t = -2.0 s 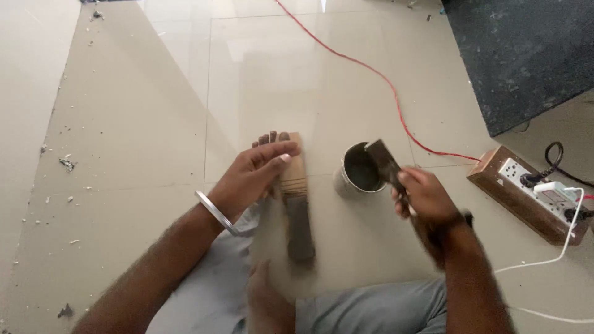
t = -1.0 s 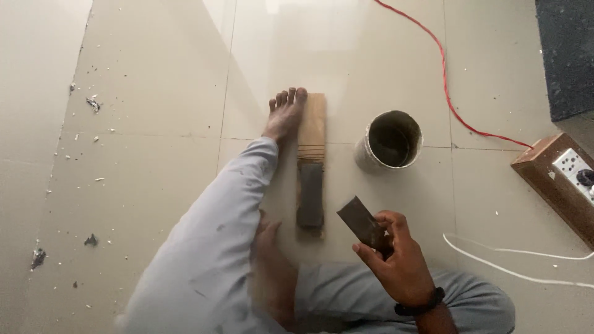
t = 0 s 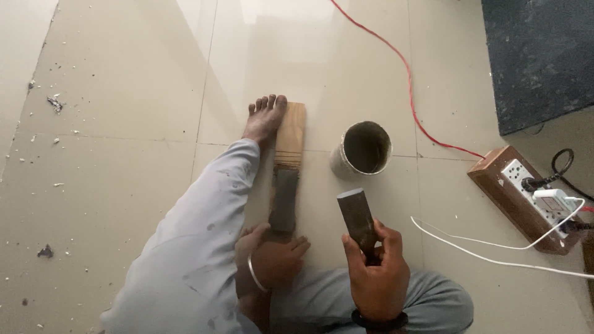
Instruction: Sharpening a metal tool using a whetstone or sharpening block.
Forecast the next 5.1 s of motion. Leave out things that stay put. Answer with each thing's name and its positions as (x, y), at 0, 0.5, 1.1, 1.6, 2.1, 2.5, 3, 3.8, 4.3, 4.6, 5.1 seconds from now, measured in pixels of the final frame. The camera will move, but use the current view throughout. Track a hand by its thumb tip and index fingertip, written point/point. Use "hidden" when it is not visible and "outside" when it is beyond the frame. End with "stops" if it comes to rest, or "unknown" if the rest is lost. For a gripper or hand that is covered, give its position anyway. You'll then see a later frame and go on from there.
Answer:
wide metal chisel with wooden handle: (359, 225) (357, 220) (349, 217) (342, 221) (307, 218) (292, 223) (296, 213) (291, 198) (291, 207) (290, 210) (290, 199)
right hand: (347, 238)/(373, 221) (344, 233)/(369, 217) (354, 228)/(346, 219) (357, 223)/(331, 227) (314, 221)/(319, 208) (300, 236)/(302, 217) (302, 221)/(306, 208) (296, 219)/(300, 207) (296, 224)/(301, 208) (299, 224)/(300, 206) (297, 219)/(295, 196)

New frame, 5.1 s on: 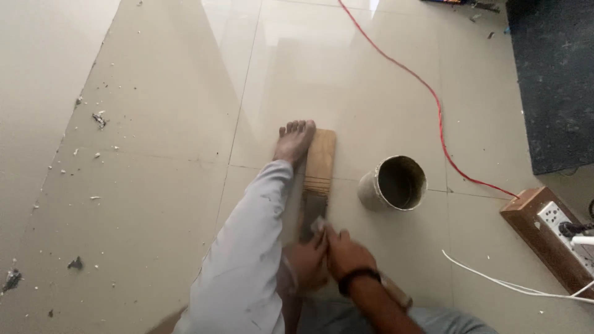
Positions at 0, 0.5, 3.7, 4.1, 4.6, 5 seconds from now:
wide metal chisel with wooden handle: (322, 227) (327, 213) (325, 203) (322, 231) (322, 222) (322, 224)
right hand: (332, 251)/(329, 226) (333, 239)/(333, 219) (322, 238)/(331, 217) (321, 236)/(327, 215) (323, 243)/(325, 218) (325, 245)/(326, 219)

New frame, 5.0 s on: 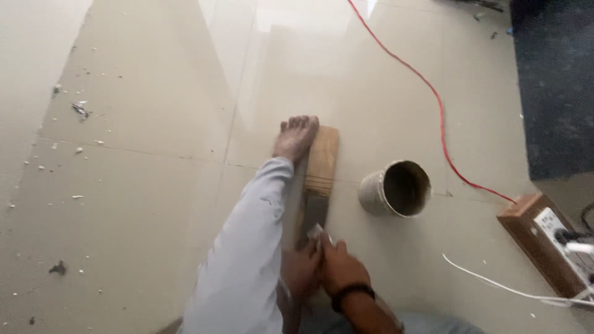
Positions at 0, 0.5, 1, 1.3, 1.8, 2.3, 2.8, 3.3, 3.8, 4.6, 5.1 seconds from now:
wide metal chisel with wooden handle: (320, 234) (319, 228) (324, 231) (329, 204) (328, 213) (331, 218) (333, 216) (334, 226) (334, 237) (337, 220) (333, 209)
right hand: (324, 258)/(325, 230) (322, 249)/(321, 222) (330, 254)/(330, 230) (334, 229)/(337, 207) (332, 241)/(333, 218) (338, 242)/(333, 227) (339, 241)/(334, 222) (341, 256)/(337, 230) (339, 256)/(339, 235) (344, 233)/(343, 213) (333, 225)/(336, 203)

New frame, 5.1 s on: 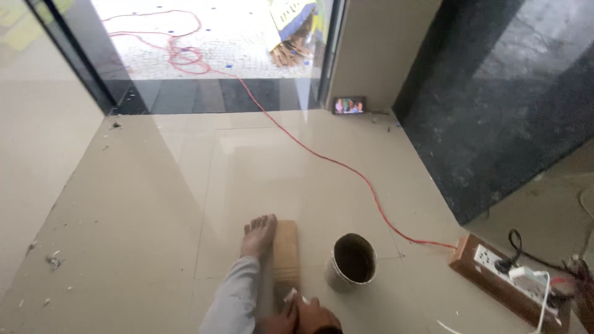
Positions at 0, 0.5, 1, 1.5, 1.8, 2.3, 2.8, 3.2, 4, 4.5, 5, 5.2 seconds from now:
wide metal chisel with wooden handle: (295, 296) (287, 299) (287, 305) (288, 313) (284, 326) (289, 308) (299, 291) (301, 289) (299, 307) (293, 296) (294, 292) (296, 330)
right hand: (294, 310)/(294, 287) (293, 326)/(290, 306) (292, 329)/(286, 306) outside/(281, 311) outside/(283, 317) (293, 332)/(285, 304) (306, 318)/(304, 299) (307, 312)/(305, 291) (304, 332)/(302, 310) (297, 329)/(294, 296) (300, 324)/(295, 292) outside/(295, 319)

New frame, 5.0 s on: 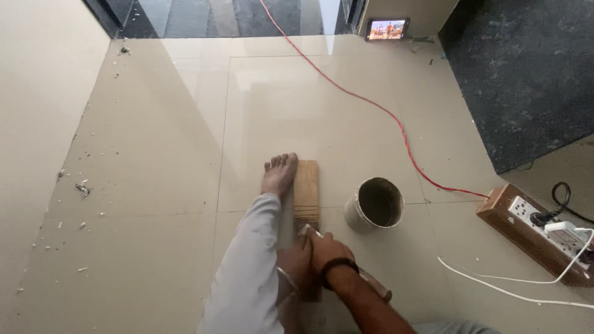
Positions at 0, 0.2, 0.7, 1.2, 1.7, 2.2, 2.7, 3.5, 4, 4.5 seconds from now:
wide metal chisel with wooden handle: (309, 232) (309, 265) (304, 252) (305, 248) (303, 238) (304, 224) (308, 231) (304, 266) (306, 255) (303, 245)
right hand: (315, 262)/(311, 232) (317, 293)/(309, 257) (311, 282)/(304, 248) (311, 272)/(304, 246) (305, 265)/(305, 245) (308, 245)/(305, 224) (310, 254)/(309, 236) (309, 282)/(303, 258) (307, 283)/(302, 249) (306, 273)/(300, 243)

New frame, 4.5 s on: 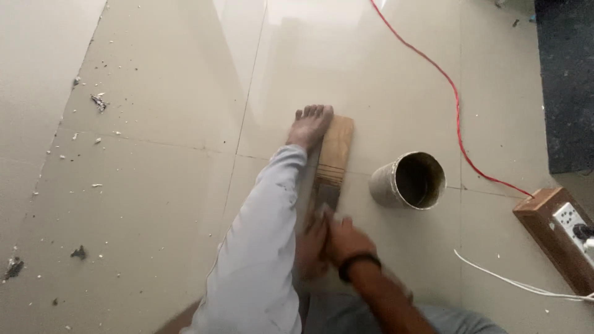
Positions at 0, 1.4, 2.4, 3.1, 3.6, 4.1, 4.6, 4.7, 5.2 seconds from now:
wide metal chisel with wooden handle: (327, 213) (331, 217) (329, 235) (335, 194) (336, 206) (329, 228) (327, 232) (330, 223) (328, 239)
right hand: (328, 244)/(326, 211) (334, 237)/(334, 222) (330, 251)/(329, 231) (338, 218)/(340, 198) (336, 226)/(338, 212) (329, 246)/(332, 224) (330, 256)/(333, 226) (333, 246)/(333, 219) (331, 258)/(332, 234)

